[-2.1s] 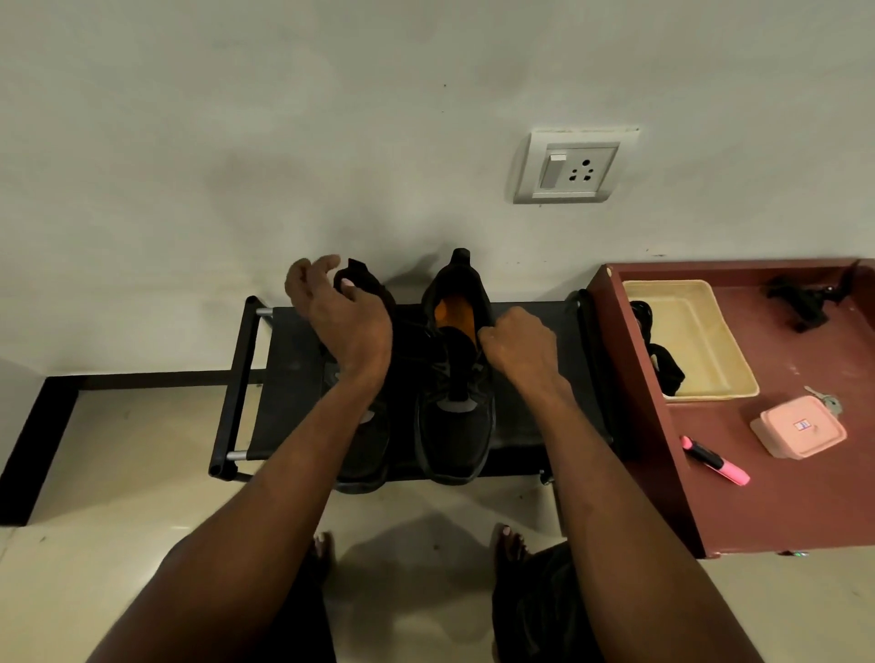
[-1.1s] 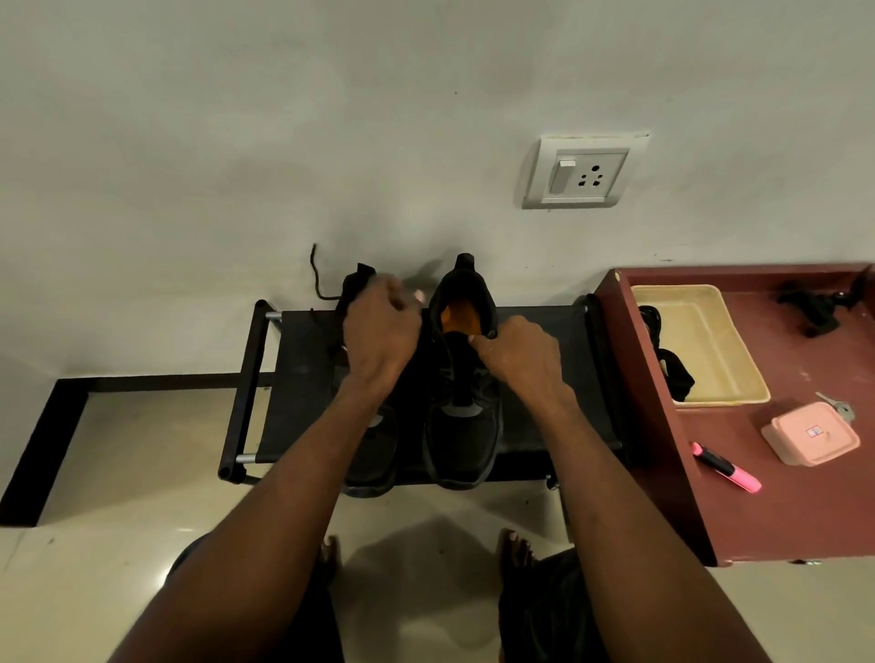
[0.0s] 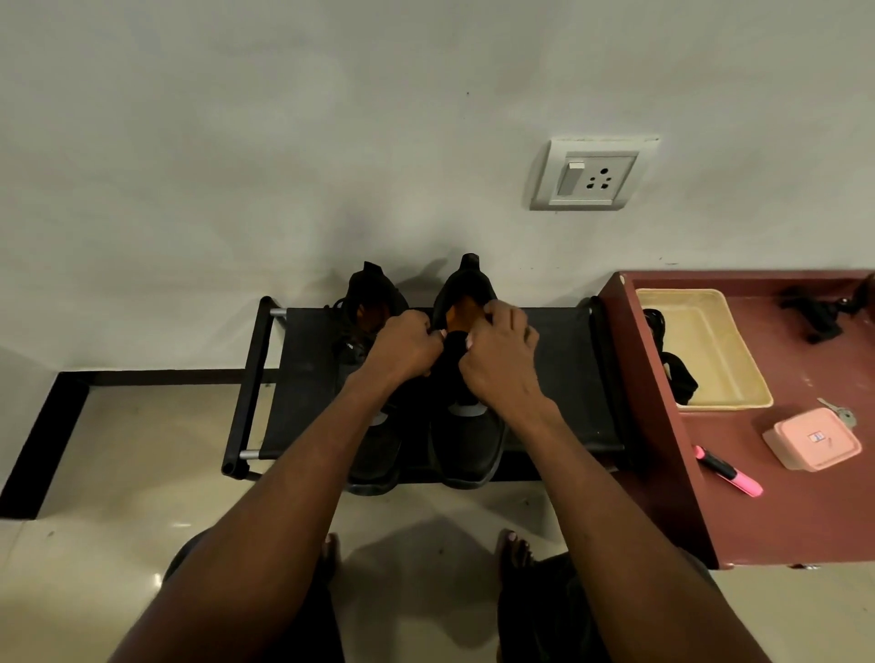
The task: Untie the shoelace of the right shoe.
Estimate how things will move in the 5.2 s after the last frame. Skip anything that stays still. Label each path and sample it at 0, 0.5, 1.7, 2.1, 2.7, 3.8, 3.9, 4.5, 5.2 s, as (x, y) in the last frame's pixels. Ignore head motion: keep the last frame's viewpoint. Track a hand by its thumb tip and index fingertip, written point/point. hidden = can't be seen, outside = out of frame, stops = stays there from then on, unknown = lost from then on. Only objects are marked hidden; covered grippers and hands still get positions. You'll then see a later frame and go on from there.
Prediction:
black shoelace: (455, 366) (454, 363) (573, 267) (471, 376) (475, 369) (559, 365) (562, 365) (565, 362) (567, 357)
left hand: (442, 331)/(433, 345) (443, 332)/(428, 350) (438, 332)/(427, 347) (462, 334)/(431, 361) (442, 340)/(435, 359) stops
right hand: (476, 348)/(478, 333) (463, 366)/(452, 344) (584, 283)/(586, 272) (482, 328)/(505, 334) (486, 341)/(488, 317) (456, 375)/(451, 354) (473, 359)/(467, 344) (458, 368)/(454, 356) (458, 366)/(451, 357)

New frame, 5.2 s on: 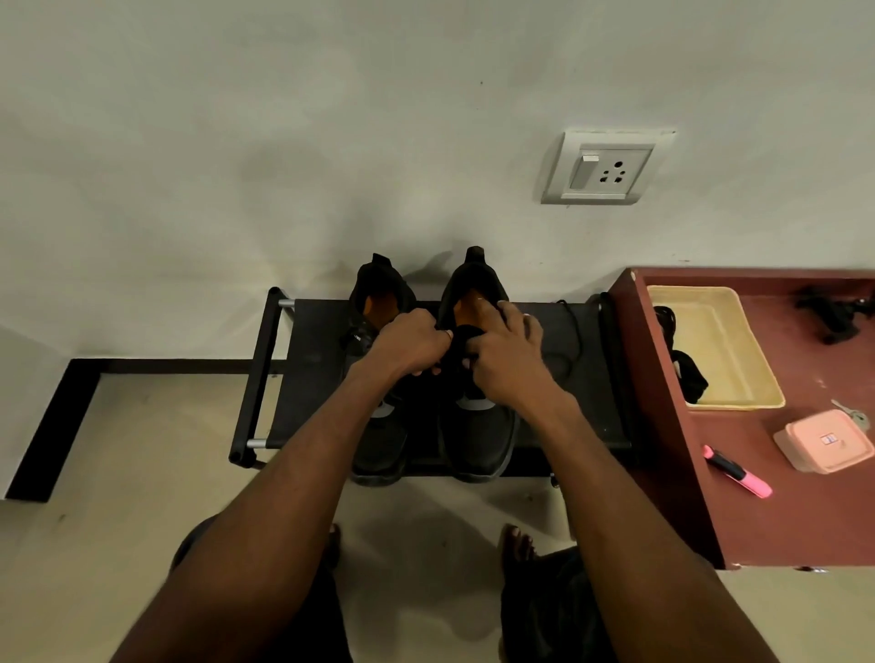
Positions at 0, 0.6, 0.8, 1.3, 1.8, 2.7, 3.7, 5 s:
black shoelace: (576, 353) (575, 332) (523, 387) (502, 371) (491, 371) (498, 369) (483, 376) (493, 368)
black shoe with orange insole: (470, 380) (478, 376) (478, 375) (488, 383) (487, 378) (492, 380) (480, 371) (488, 378)
left hand: (448, 331)/(441, 353) (465, 333)/(442, 329) (437, 341)/(425, 315) (496, 367)/(493, 366) (478, 329)/(478, 305) (498, 361)/(499, 348) (460, 341)/(440, 346) (492, 371)/(487, 370)
right hand: (465, 360)/(459, 351) (489, 331)/(519, 330) (529, 337)/(545, 320) (514, 337)/(497, 315) (512, 335)/(504, 314) (518, 337)/(503, 325) (500, 353)/(499, 343) (516, 338)/(522, 340)

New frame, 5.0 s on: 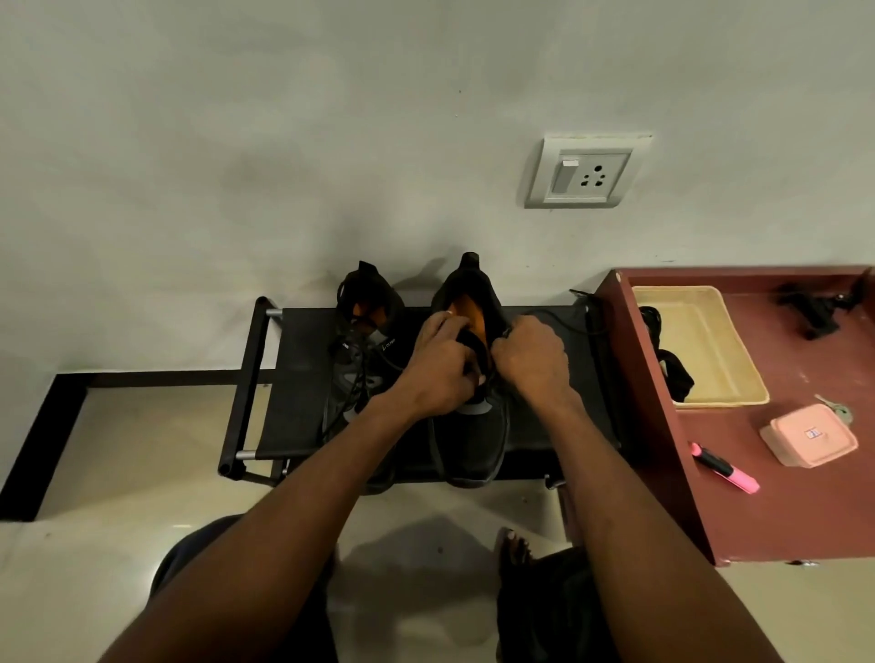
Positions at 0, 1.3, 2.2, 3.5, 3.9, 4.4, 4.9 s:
black shoelace: (481, 372) (436, 340) (468, 372) (479, 373) (401, 300) (475, 384) (469, 375)
left hand: (480, 375)/(476, 374) (416, 322)/(417, 308) (459, 319)/(466, 303) (483, 369)/(481, 360) (381, 287)/(367, 258) (443, 352)/(427, 362) (452, 339)/(423, 367)
right hand: (503, 342)/(509, 344) (511, 338)/(516, 343) (515, 340)/(502, 334) (498, 349)/(492, 337) (503, 356)/(501, 362) (510, 358)/(499, 356) (474, 357)/(469, 360)

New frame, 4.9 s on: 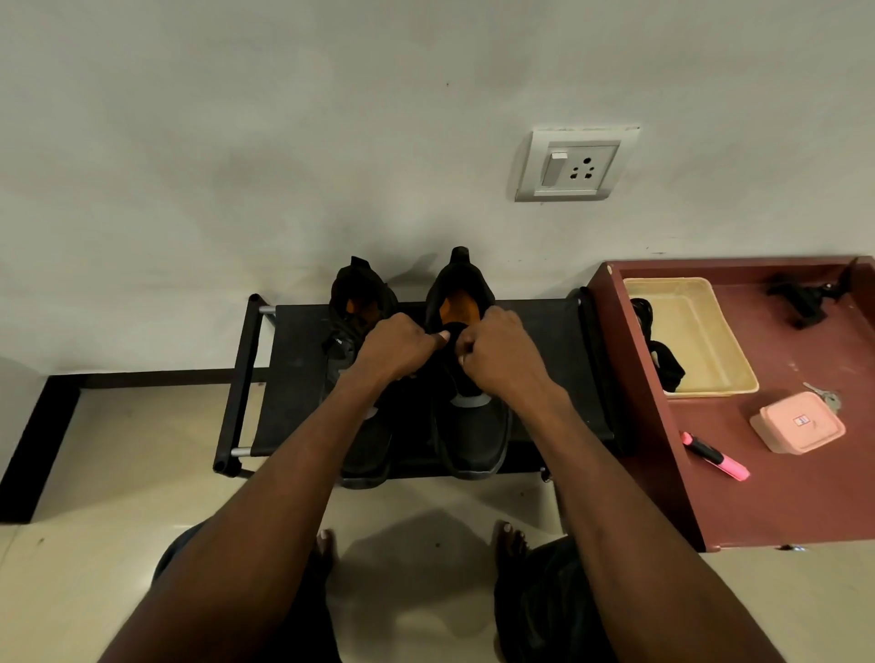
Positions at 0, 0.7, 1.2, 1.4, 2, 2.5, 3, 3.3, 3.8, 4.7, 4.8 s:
black shoelace: (462, 369) (505, 369) (456, 382) (499, 342) (456, 380) (525, 345) (492, 356) (543, 362) (485, 378) (492, 375) (502, 383)
left hand: (444, 333)/(417, 361) (437, 345)/(421, 365) (443, 349)/(426, 382) (437, 347)/(418, 375) (438, 347)/(423, 371) (433, 345)/(421, 370) (432, 348)/(418, 373) (442, 348)/(419, 376) (439, 366)/(421, 380) stops
right hand: (467, 351)/(461, 354) (530, 360)/(528, 360) (460, 377)/(461, 367) (515, 335)/(513, 326) (459, 381)/(457, 370) (547, 330)/(559, 296) (507, 354)/(500, 348) (574, 348)/(608, 316) (507, 357)/(518, 346) (509, 377)/(505, 379) (522, 380)/(517, 380)

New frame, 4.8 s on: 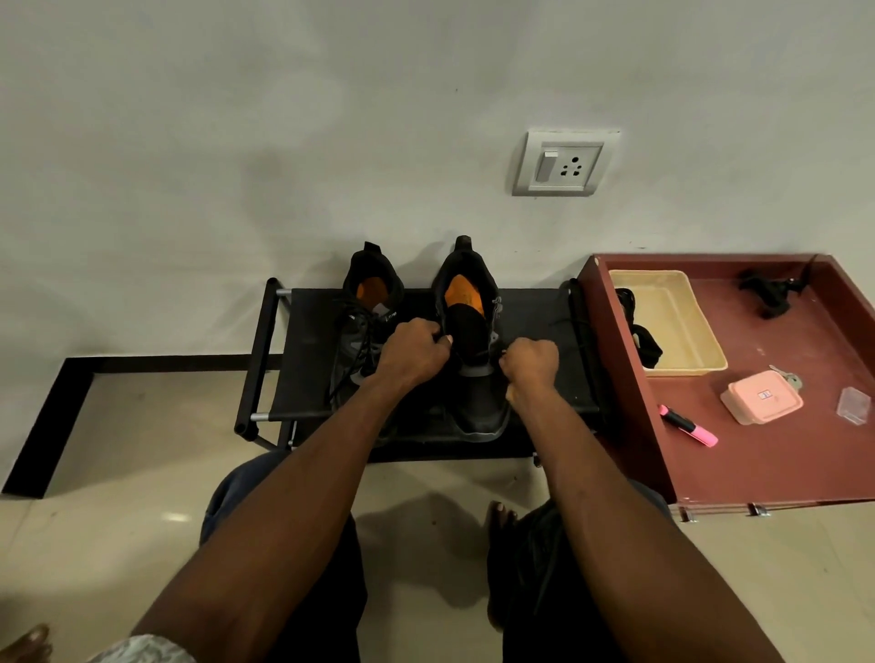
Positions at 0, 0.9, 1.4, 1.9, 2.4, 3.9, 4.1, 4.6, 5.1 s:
black shoelace: (499, 355) (538, 318) (529, 353) (523, 326) (537, 330) (533, 362) (503, 333) (493, 419) (500, 440)
right hand: (517, 353)/(513, 352) (546, 327)/(546, 311) (478, 355)/(474, 354) (523, 320)/(521, 298) (558, 308)/(556, 295) (472, 361)/(466, 354) (507, 328)/(507, 323) (494, 361)/(491, 350) (464, 413)/(454, 420)

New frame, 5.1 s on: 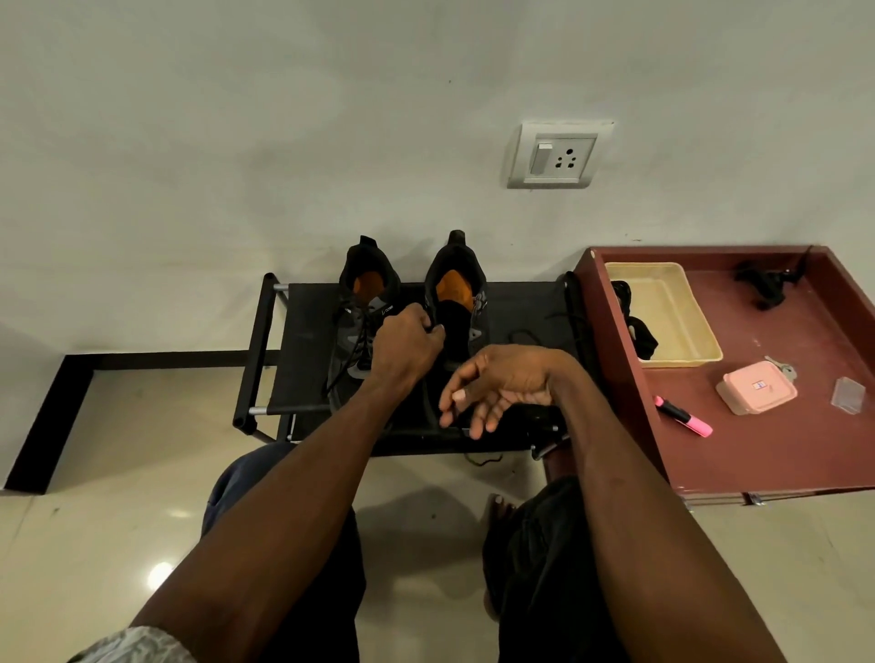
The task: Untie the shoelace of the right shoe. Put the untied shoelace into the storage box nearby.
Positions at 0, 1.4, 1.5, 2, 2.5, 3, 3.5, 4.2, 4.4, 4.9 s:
black shoelace: (495, 431) (442, 333) (460, 357) (399, 259) (451, 348) (435, 340) (415, 312) (408, 399) (431, 360) (408, 389)
black shoe with orange insole: (458, 336) (457, 342) (464, 344) (457, 341) (464, 342) (458, 341) (458, 341) (458, 369) stops
left hand: (440, 322)/(426, 330) (436, 297)/(437, 299) (466, 338)/(463, 337) (357, 259)/(358, 266) (464, 341)/(460, 335) (433, 310)/(433, 322) (420, 300)/(433, 315) (415, 380)/(410, 413) (370, 377)/(380, 396) (402, 374)/(406, 397)
right hand: (460, 404)/(450, 410) (467, 327)/(495, 337) (466, 327)/(494, 339) (468, 329)/(499, 338) (469, 328)/(494, 341) (465, 329)/(494, 340) (486, 325)/(493, 344) (415, 394)/(391, 385) (507, 356)/(487, 363) (420, 388)/(404, 391)

